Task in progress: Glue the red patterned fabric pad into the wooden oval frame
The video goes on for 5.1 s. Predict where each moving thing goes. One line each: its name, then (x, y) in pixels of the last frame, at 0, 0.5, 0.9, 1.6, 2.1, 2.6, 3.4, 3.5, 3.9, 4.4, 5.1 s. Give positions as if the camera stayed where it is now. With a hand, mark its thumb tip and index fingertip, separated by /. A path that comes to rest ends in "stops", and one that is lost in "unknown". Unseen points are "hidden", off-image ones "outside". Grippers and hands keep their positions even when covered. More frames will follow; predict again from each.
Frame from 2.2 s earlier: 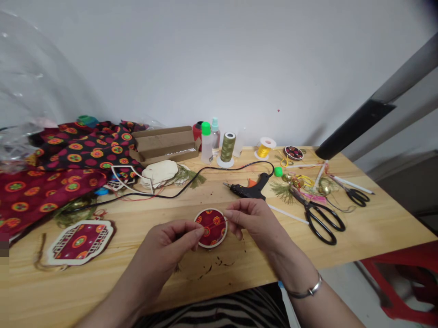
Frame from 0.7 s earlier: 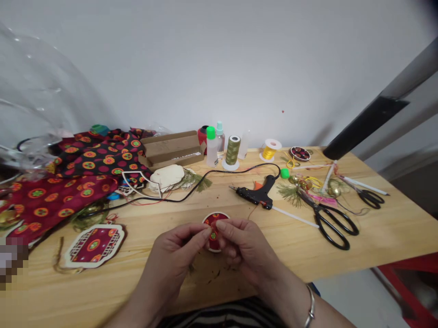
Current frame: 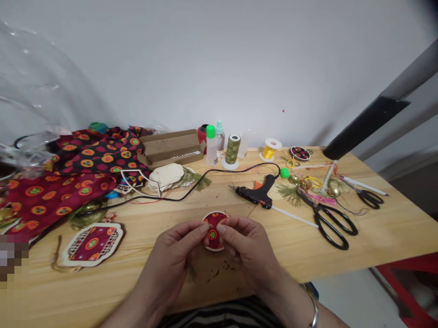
red cord with small green tassel: (211, 225) (213, 229) (214, 228) (216, 234) (214, 227) (217, 233) (213, 223) (211, 220) stops
left hand: (214, 226)/(213, 228) (216, 228)/(216, 231) (215, 229)/(215, 234) (215, 234)/(217, 241) (213, 232)/(219, 241) (217, 235)/(221, 252) (214, 227)/(219, 233) (212, 224)/(217, 231) (210, 222)/(216, 232) (208, 223)/(212, 226) (206, 228)/(213, 222)
right hand: (218, 227)/(221, 230) (220, 238)/(221, 238) (245, 201)/(245, 201) (217, 234)/(211, 231) (221, 225)/(218, 231) (220, 224)/(217, 228) (218, 213)/(215, 220) (219, 211)/(218, 216) (221, 208)/(224, 215) (232, 204)/(234, 200) (212, 225)/(209, 225)

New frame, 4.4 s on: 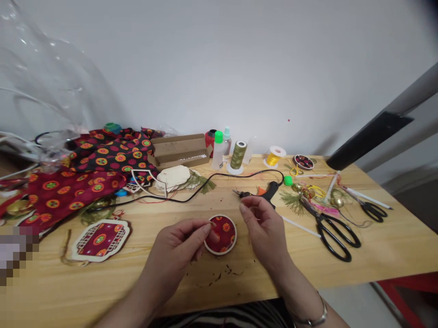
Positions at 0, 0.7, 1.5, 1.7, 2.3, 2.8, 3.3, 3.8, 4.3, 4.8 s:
red cord with small green tassel: (214, 223) (214, 223) (215, 228) stops
left hand: (215, 225)/(217, 229) (212, 230)/(219, 225) (212, 233)/(222, 228) (212, 234)/(222, 229) (215, 234)/(219, 232) (219, 233)/(220, 235) (217, 230)/(216, 232) (217, 228)/(216, 231) (218, 231)/(219, 233) (219, 234)/(222, 233)
right hand: (238, 208)/(239, 205) (218, 227)/(215, 227) (222, 229)/(215, 231) (222, 229)/(216, 234) (223, 231)/(219, 236) (223, 234)/(219, 238) (218, 239)/(217, 236) (224, 233)/(222, 236) (222, 231)/(218, 232) (224, 230)/(218, 235)

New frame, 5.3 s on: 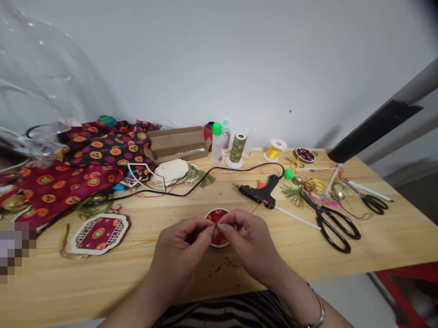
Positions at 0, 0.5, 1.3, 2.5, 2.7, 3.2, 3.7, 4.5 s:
red cord with small green tassel: (216, 225) (217, 225) (214, 223) (213, 222) (213, 221) (209, 220) stops
left hand: (215, 227)/(219, 230) (220, 228)/(219, 227) (215, 222)/(215, 224) (217, 221)/(216, 222) (215, 219)/(213, 221) (210, 218)/(208, 216) (205, 215)/(206, 214) (207, 216)/(205, 215)
right hand: (222, 225)/(217, 231) (222, 224)/(217, 228) (223, 223)/(216, 221) (220, 227)/(221, 232) (221, 228)/(224, 232) (218, 237)/(220, 243) (217, 243)/(221, 249) (222, 250)/(220, 266)

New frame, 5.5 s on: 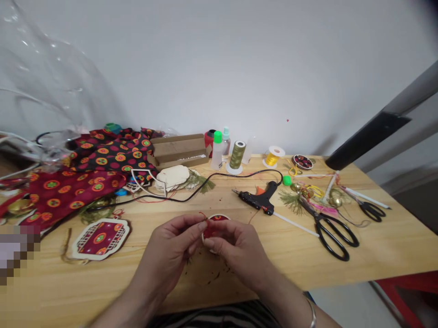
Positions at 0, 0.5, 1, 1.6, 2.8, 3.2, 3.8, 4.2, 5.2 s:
red cord with small green tassel: (206, 223) (204, 222) (208, 222) (213, 230) (216, 234) (216, 234) (211, 196) (201, 194) (201, 205)
left hand: (208, 223)/(206, 220) (206, 219)/(206, 219) (211, 225)/(210, 222) (216, 230)/(219, 226) (217, 236)/(220, 228) (217, 237)/(220, 234) (211, 193)/(212, 199) (203, 188)/(203, 194) (201, 206)/(202, 206)
right hand: (205, 242)/(202, 234) (208, 243)/(208, 251) (232, 220)/(224, 215) (218, 231)/(212, 224) (219, 232)/(211, 231) (220, 234)/(213, 233) (223, 200)/(216, 198) (210, 217)/(204, 200) (209, 236)/(211, 241)

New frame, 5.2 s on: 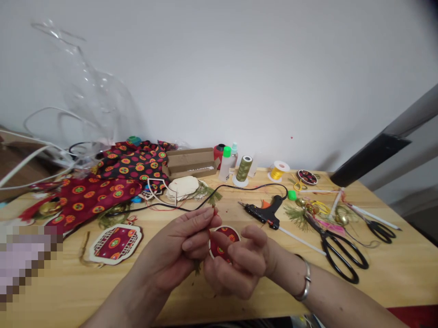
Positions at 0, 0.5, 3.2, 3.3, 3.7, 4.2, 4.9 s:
red cord with small green tassel: (213, 215) (214, 216) (225, 254) (224, 237) (220, 222) stops
right hand: (217, 246)/(219, 251) (219, 252)/(216, 264) (244, 244)/(240, 238) (238, 252)/(236, 256) (228, 232)/(228, 247) stops

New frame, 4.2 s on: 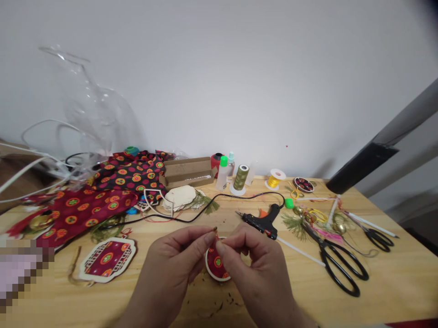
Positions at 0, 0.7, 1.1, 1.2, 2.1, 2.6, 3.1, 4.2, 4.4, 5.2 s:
red cord with small green tassel: (216, 233) (216, 235) (217, 235) (218, 236) (220, 239) (221, 242) (227, 246) (219, 241) (219, 243) (222, 243)
left hand: (219, 235)/(217, 235) (219, 236)/(218, 237) (219, 237)/(219, 238) (218, 238)/(218, 238) (218, 246)/(222, 240) (216, 252)/(229, 243) (224, 252)/(229, 250) (221, 242)/(225, 248) (223, 244)/(227, 247) (220, 251)/(221, 248)
right hand: (222, 245)/(225, 261) (222, 244)/(222, 259) (224, 243)/(224, 259) (223, 244)/(223, 258) (217, 245)/(222, 249) (224, 241)/(226, 252) (230, 231)/(233, 242) (223, 246)/(212, 239) (224, 246)/(213, 241) (227, 243)/(218, 243)

